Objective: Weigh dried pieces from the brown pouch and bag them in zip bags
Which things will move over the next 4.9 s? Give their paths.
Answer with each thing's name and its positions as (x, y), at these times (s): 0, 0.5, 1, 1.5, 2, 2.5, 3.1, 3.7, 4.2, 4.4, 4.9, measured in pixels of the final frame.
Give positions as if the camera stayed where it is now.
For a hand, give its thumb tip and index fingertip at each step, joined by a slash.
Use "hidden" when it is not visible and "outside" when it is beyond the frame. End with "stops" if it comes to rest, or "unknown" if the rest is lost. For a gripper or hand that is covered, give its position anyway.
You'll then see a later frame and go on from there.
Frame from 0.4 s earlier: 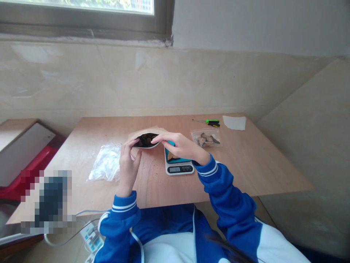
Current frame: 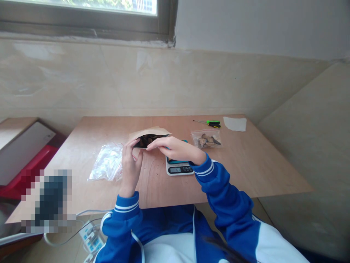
brown paper pouch with red label: (149, 137) (147, 137) (147, 136) (145, 138) (149, 138) (150, 139) (146, 138) (147, 130) (138, 119) stops
dark dried piece: hidden hidden hidden (154, 143) (188, 152) (187, 155) stops
left hand: (141, 150)/(139, 140) (142, 153)/(143, 142) (143, 153)/(144, 142) (139, 152)/(140, 142) (139, 151)/(138, 141) (140, 151)/(139, 141) (141, 151)/(139, 140) (134, 133)/(132, 127) (136, 121)/(124, 107) (126, 141)/(116, 130) (122, 164)/(120, 163)

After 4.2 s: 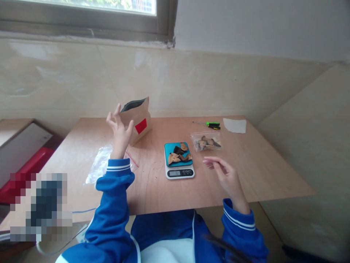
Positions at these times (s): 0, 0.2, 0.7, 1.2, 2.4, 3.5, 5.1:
clear zip bag: hidden hidden (118, 163) (134, 156) (154, 167) (158, 168) (157, 167)
tan and dark dried pieces: (174, 158) (174, 158) (174, 158) (174, 158) (172, 158) (157, 166) (157, 169)
dark dried piece: (186, 158) (186, 158) (186, 158) (186, 158) hidden (175, 150) (184, 157)
left hand: (134, 123)/(122, 108) (124, 143)/(113, 133) (120, 167)/(118, 166) (133, 169)/(132, 160) (146, 159)/(148, 164) (146, 160)/(150, 165) (142, 162)/(146, 166)
right hand: (212, 161)/(205, 159) (215, 164)/(207, 162) (205, 171)/(197, 169) (167, 180)/(162, 173) (173, 161)/(169, 156) (175, 153)/(174, 145) (185, 160)/(182, 154)

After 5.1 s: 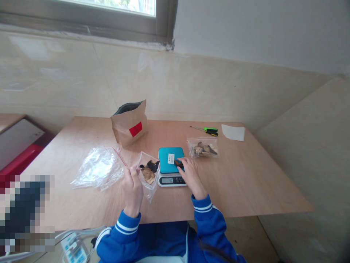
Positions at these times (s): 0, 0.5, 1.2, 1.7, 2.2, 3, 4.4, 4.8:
clear zip bag: (148, 173) (153, 174) (160, 167) (161, 179) (156, 191) (160, 199) (168, 198) (160, 182)
tan and dark dried pieces: (148, 175) (153, 174) (162, 172) (164, 182) (156, 198) (158, 208) (170, 204) hidden
dark dried piece: (178, 163) (156, 165) (160, 161) (158, 173) (152, 191) (155, 207) (163, 202) hidden
left hand: (132, 168)/(137, 171) (138, 166)/(143, 169) (138, 177)/(142, 169) (140, 173)/(143, 171) (121, 181)/(127, 181) (125, 189)/(132, 194) (137, 183)/(138, 185) (150, 176)/(151, 177)
right hand: (179, 167)/(176, 159) (162, 162)/(158, 156) (173, 177)/(172, 160) (179, 183)/(178, 182) (183, 186)/(180, 187) (189, 186)/(186, 185) (199, 184)/(189, 185) (168, 177)/(166, 167)

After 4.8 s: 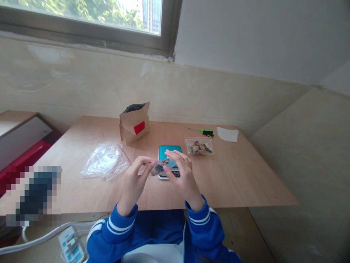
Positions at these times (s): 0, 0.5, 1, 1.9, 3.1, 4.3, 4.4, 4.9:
clear zip bag: (161, 168) (160, 172) (159, 173) (159, 174) (157, 177) (155, 173) (154, 174) (151, 174)
left hand: (153, 163)/(154, 165) (157, 166)/(157, 165) (157, 166)/(155, 168) (155, 168)/(152, 169) (152, 168)/(151, 168) (146, 164)/(145, 168) (146, 165)/(145, 169) (143, 165)/(141, 172)
right hand: (168, 165)/(167, 156) (165, 162)/(162, 169) (161, 166)/(159, 169) (162, 168)/(161, 170) (162, 171)/(159, 172) (173, 174)/(165, 173) (172, 174)/(163, 172) (164, 177)/(162, 174)

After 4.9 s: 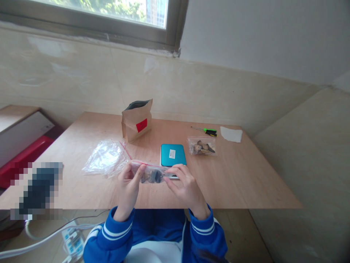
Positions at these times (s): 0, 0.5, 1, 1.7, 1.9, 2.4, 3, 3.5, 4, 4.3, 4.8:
clear zip bag: (154, 174) (156, 176) (160, 180) (157, 180) (159, 180) (157, 177) (158, 176) (159, 177) (160, 178) (159, 178) (158, 181)
left hand: (146, 164)/(144, 171) (150, 166)/(149, 170) (156, 170)/(153, 174) (154, 171)/(153, 174) (156, 171)/(155, 175) (154, 169)/(154, 172) (152, 167)/(151, 167) (154, 170)/(155, 173) (154, 170)/(153, 175) (155, 171)/(155, 175) (156, 174)/(156, 178)
right hand: (166, 177)/(165, 174) (165, 176)/(167, 166) (169, 172)/(167, 181) (162, 178)/(164, 178) (165, 175)/(165, 179) (164, 173)/(164, 170) (170, 168)/(162, 173) (164, 172)/(163, 168) (173, 167)/(169, 176) (167, 172)/(167, 172) (164, 173)/(164, 178)

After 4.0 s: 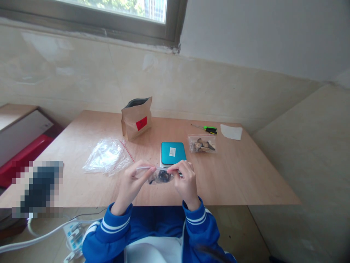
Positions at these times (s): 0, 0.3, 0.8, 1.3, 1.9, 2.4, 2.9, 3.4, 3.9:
clear zip bag: (160, 175) (159, 176) (158, 180) (156, 181) (154, 179) (155, 174) (204, 146) (206, 153) (204, 150)
tan and dark dried pieces: hidden hidden hidden (154, 183) (150, 180) (152, 176) (203, 150) (203, 154) (202, 152)
dark dried piece: hidden hidden hidden (165, 179) (161, 179) (160, 174) (209, 148) (209, 156) hidden
left hand: (154, 168)/(154, 173) (155, 169)/(155, 173) (157, 172)/(157, 176) (142, 168)/(143, 170) (135, 163)/(137, 167) (135, 159)/(138, 163) (139, 161)/(148, 163) (129, 134)/(127, 123) (138, 116)/(139, 106)
right hand: (173, 165)/(170, 174) (167, 170)/(167, 170) (165, 171)/(165, 175) (173, 169)/(167, 175) (173, 173)/(166, 172) (171, 180)/(166, 167) (214, 146)/(216, 146) (214, 153)/(222, 153) (209, 150)/(207, 148)

